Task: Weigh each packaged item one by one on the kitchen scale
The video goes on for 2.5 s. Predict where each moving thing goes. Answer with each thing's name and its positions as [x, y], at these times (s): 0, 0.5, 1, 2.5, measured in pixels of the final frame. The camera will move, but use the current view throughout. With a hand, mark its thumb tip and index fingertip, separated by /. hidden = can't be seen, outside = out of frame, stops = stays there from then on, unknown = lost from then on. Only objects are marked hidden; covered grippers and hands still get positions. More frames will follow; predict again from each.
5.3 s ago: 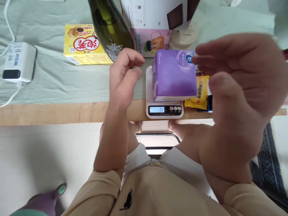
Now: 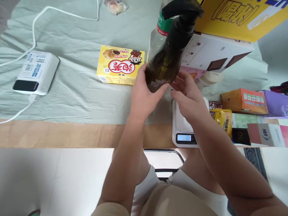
dark green pump bottle: [169, 54] [182, 52] [266, 94] [268, 96]
left hand: [169, 86]/[152, 64] [185, 99]/[158, 68] [237, 135]/[214, 101] [187, 109]/[190, 117]
right hand: [169, 93]/[173, 72] [193, 102]/[198, 68] outside/[258, 113] [278, 161]/[277, 141]

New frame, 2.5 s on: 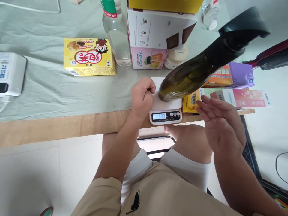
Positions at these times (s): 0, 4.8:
left hand: [150, 89]/[152, 96] [239, 130]/[227, 131]
right hand: [215, 118]/[213, 102] [184, 134]/[172, 125]

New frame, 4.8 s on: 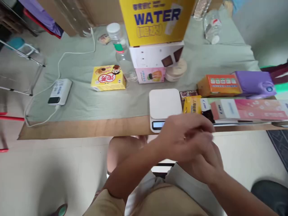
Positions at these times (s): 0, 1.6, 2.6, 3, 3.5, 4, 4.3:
yellow cream puff snack box: [108, 78] [163, 99] [163, 99] [163, 99] [166, 96] stops
left hand: [216, 139]/[212, 140] [130, 99]/[141, 105] [129, 93]/[138, 106] [133, 93]/[138, 97] [141, 95]/[138, 94] [144, 93]/[141, 95] [149, 91]/[144, 94]
right hand: [171, 140]/[164, 132] [175, 130]/[179, 108] [198, 103]/[194, 93] [188, 102]/[185, 96] [190, 101]/[186, 98] [197, 101]/[193, 98] [197, 103]/[196, 100]

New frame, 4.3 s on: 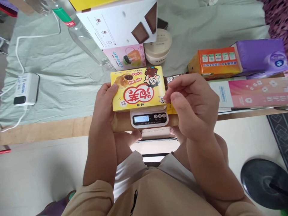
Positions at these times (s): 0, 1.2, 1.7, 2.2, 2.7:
yellow cream puff snack box: [138, 88] outside [268, 7] [237, 32] [233, 32]
left hand: [120, 82]/[118, 86] outside unknown

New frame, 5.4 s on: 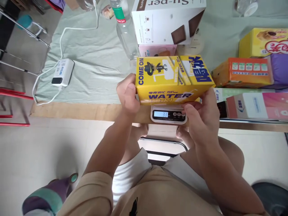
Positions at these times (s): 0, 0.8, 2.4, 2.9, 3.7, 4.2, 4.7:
yellow WATER box: [173, 79] [171, 78] outside outside outside stops
white Super Meal box: [169, 21] [169, 21] [169, 21] [169, 21] [169, 21] [169, 21] [170, 9]
left hand: [132, 80]/[133, 94] [105, 73]/[120, 77] unknown
right hand: [182, 105]/[191, 87] [192, 112]/[207, 95] [245, 148]/outside [193, 123]/[232, 99] [279, 124]/outside [183, 66]/[206, 30] [181, 53]/[202, 22]

